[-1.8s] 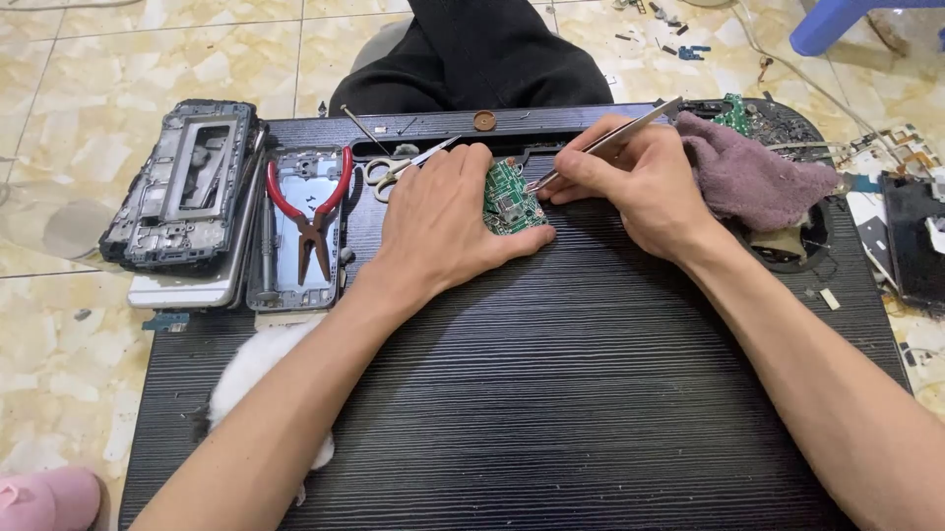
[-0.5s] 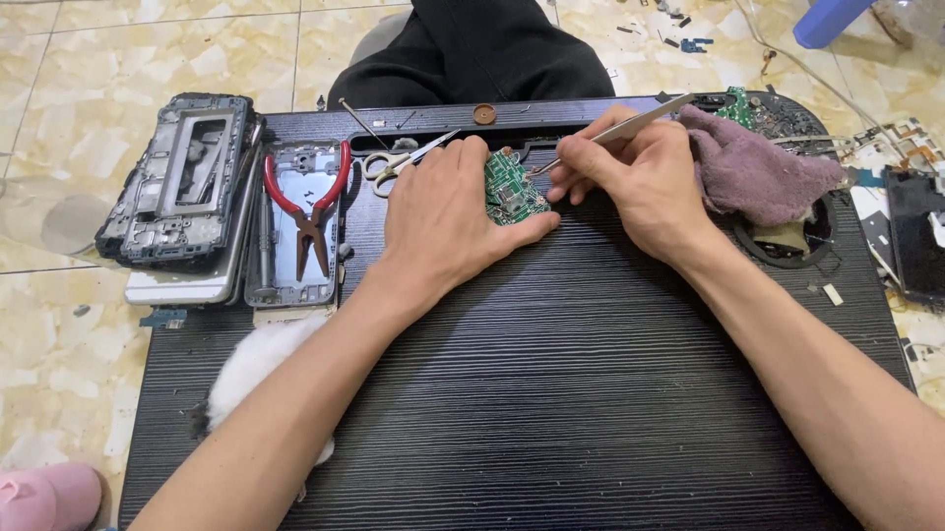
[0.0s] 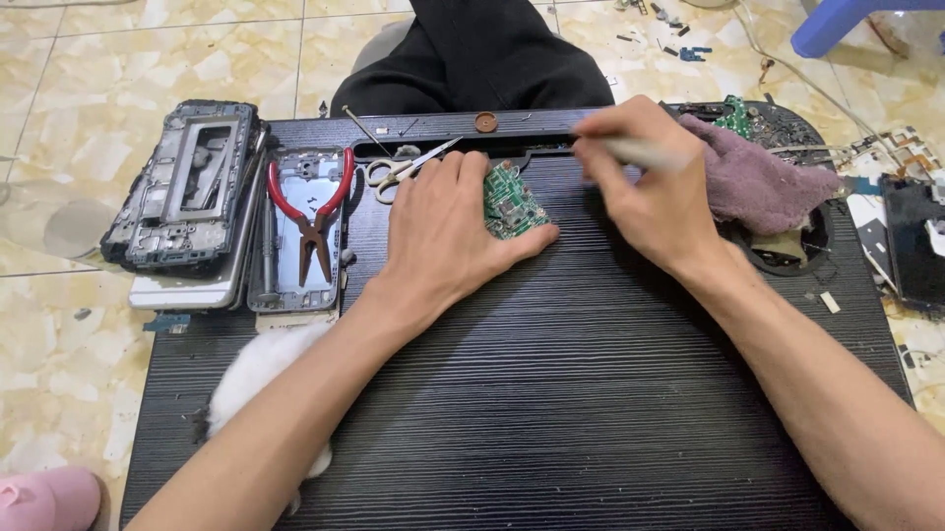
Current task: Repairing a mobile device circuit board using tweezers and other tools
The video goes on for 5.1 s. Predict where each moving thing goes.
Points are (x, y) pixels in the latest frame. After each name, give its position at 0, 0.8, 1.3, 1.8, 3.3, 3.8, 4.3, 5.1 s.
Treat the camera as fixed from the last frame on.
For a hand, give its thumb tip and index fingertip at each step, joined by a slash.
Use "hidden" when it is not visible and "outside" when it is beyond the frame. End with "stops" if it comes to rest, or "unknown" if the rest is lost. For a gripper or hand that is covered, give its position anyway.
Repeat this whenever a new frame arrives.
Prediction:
green circuit board: (505, 201) (497, 226) (488, 220) (406, 223) (469, 199) (474, 196) stops
curved metal tweezers: (628, 150) (615, 217) (608, 256) stops
small white-handled scissors: (402, 167) (408, 162) (509, 129) (543, 180) (553, 186) (553, 190) (552, 188) (545, 206)
left hand: (553, 231)/(486, 176) (538, 256)/(485, 187) (517, 247)/(484, 185) (552, 199)/(530, 210) (516, 243)/(478, 165) (518, 248)/(486, 149) stops
right hand: (581, 150)/(576, 138) (452, 156)/(450, 150) (548, 130)/(554, 120) (526, 143)/(515, 119) (591, 199)/(543, 175) (598, 202)/(550, 181) (595, 205)/(544, 177) (573, 224)/(526, 194)

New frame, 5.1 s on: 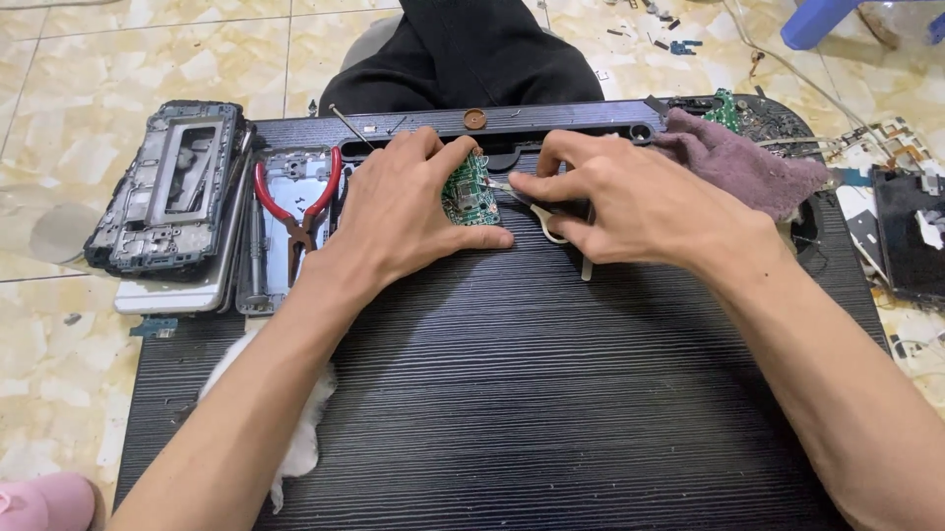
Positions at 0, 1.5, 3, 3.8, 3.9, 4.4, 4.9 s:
green circuit board: (465, 193) (465, 197) (464, 194) (468, 222) (468, 222) (467, 228) (458, 213)
left hand: (511, 247)/(468, 145) (509, 247)/(470, 154) (515, 241)/(475, 146) (488, 188)/(476, 195) (489, 190)/(477, 196) (490, 192)/(478, 198) (454, 157)/(454, 154)
right hand: (561, 221)/(513, 192) (570, 208)/(509, 193) (563, 221)/(512, 187) (575, 219)/(513, 205) (573, 221)/(516, 207) (583, 233)/(524, 213) (585, 220)/(523, 201)

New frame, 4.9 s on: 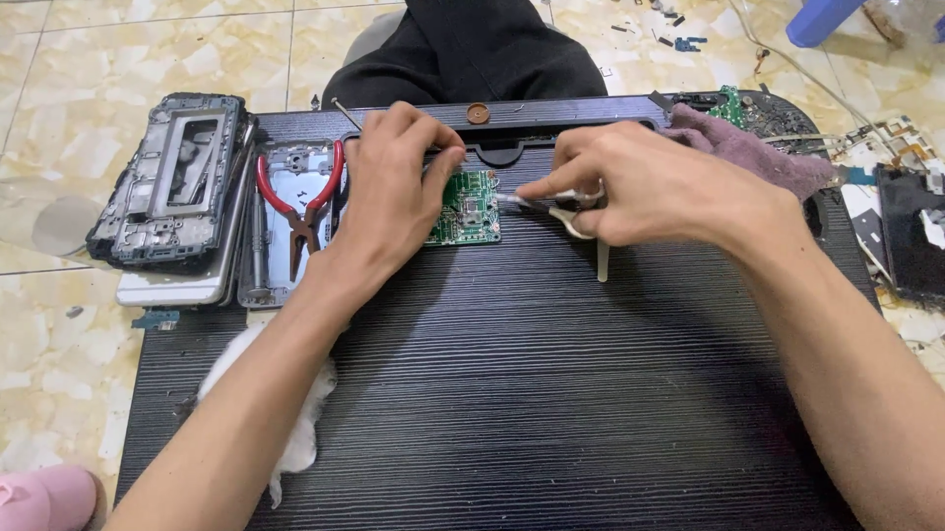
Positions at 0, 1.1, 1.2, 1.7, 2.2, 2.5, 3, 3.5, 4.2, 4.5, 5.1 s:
small white-handled scissors: (548, 205) (541, 162) (541, 162) (549, 151) (540, 174) (540, 174) (541, 174) (541, 180) (538, 180) (537, 189) (538, 193)
left hand: (457, 153)/(457, 150) (502, 275)/(473, 168) (506, 262)/(472, 175) (503, 221)/(460, 170) (507, 245)/(457, 174) (506, 246)/(456, 173) (510, 253)/(461, 179) stops
right hand: (589, 218)/(527, 198) (579, 175)/(543, 158) (580, 166)/(554, 163) (573, 167)/(538, 145) (572, 186)/(534, 163) (577, 188)/(536, 163) (574, 181)/(529, 164) (576, 188)/(530, 173) (588, 194)/(521, 167) (572, 206)/(507, 175) (576, 201)/(515, 189)

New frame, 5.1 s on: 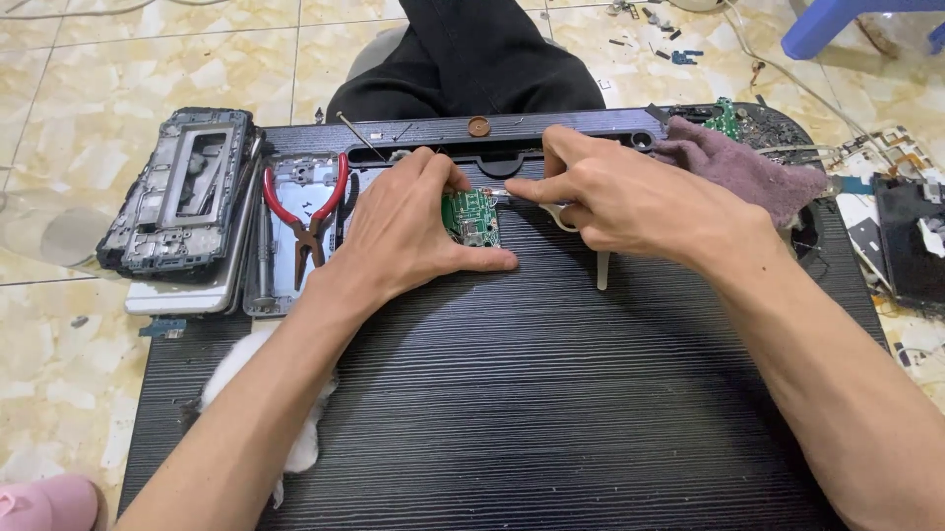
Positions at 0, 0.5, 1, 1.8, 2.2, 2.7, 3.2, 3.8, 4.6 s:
small white-handled scissors: (537, 202) (534, 203) (539, 203) (540, 205) (543, 200) (542, 202) (550, 187) (534, 167) (544, 189)
right hand: (574, 209)/(514, 198) (567, 216)/(502, 193) (571, 222)/(514, 198) (575, 219)/(517, 199) (570, 212)/(520, 193) (575, 213)/(523, 194) (582, 197)/(530, 181) (566, 187)/(526, 151) (576, 188)/(551, 184)

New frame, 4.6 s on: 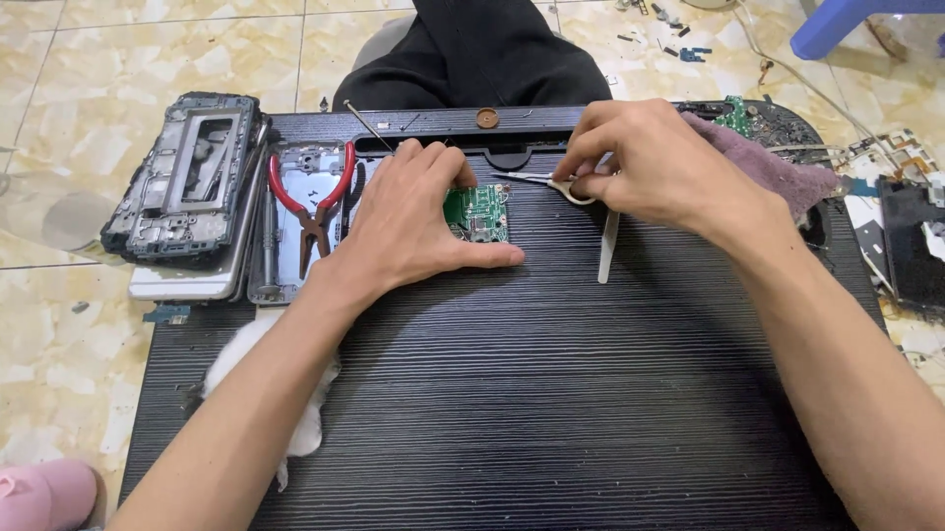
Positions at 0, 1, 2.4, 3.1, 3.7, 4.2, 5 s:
green circuit board: (472, 214) (470, 213) (451, 197) (445, 249) (445, 249) (445, 249) (440, 272)
curved metal tweezers: (608, 237) (608, 237) (608, 237) (603, 200) (625, 327) stops
small white-handled scissors: (554, 181) (555, 197) (575, 145) (390, 101) (415, 158) (416, 189) (417, 198)
purple cloth: (759, 170) (759, 170) (759, 170) (759, 170) (717, 170) (606, 262) (507, 196)
left hand: (517, 259)/(467, 194) (516, 260)/(463, 193) (494, 220)/(435, 164) (406, 102)/(430, 121) (421, 170)/(407, 160) (456, 196)/(403, 184) (440, 199)/(400, 191)
right hand: (586, 181)/(560, 177) (600, 121)/(590, 116) (593, 160)/(592, 151) (566, 200)/(593, 176) (672, 161)/(691, 133) (590, 259)/(570, 250) (489, 191)/(486, 177)

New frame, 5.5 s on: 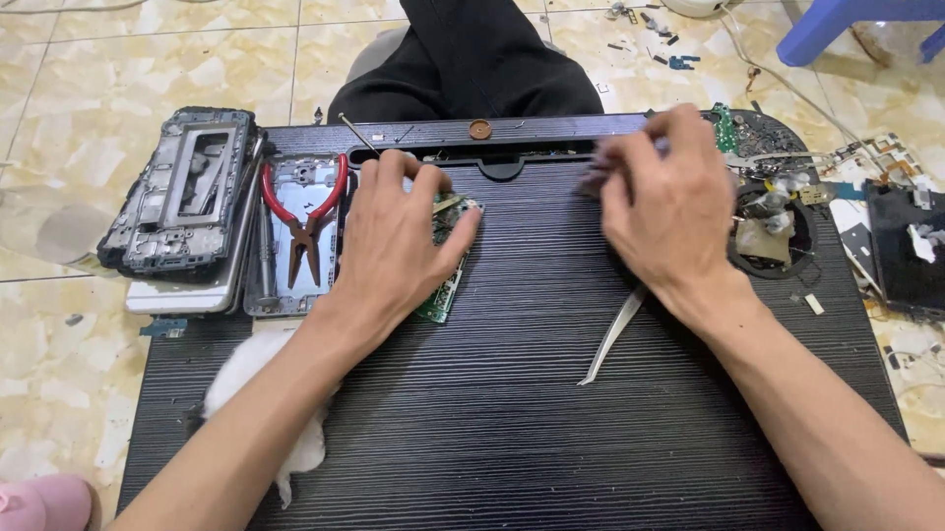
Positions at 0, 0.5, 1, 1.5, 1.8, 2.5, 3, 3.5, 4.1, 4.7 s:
green circuit board: (447, 265) (453, 251) (471, 212) (477, 219) (477, 219) (477, 219) (474, 214) (479, 211) (482, 208) (488, 208)
curved metal tweezers: (616, 332) (616, 332) (616, 332) (616, 332) (616, 332) (616, 332) (601, 315) (563, 261) (594, 196) (605, 177)
small white-handled scissors: (440, 207) (449, 201) (460, 201) (484, 202) (479, 195) (417, 188) (374, 183) stops
purple cloth: (628, 170) (681, 166) (716, 183) stops
left hand: (474, 212)/(441, 185) (488, 209)/(459, 181) (491, 202)/(479, 190) (504, 197)/(499, 183) (498, 200)/(495, 186) (436, 175)/(439, 155) (502, 225)/(474, 163) (492, 232)/(479, 168) (515, 233)/(472, 159) (520, 244)/(489, 165)
right hand: (614, 149)/(618, 150) (664, 155)/(666, 148) (593, 177)/(588, 173) (525, 196)/(510, 171) (528, 190)/(513, 171) (541, 259)/(554, 265) (561, 230)/(591, 256) (561, 277)/(568, 258) (606, 178)/(566, 163) (574, 182)/(569, 166)

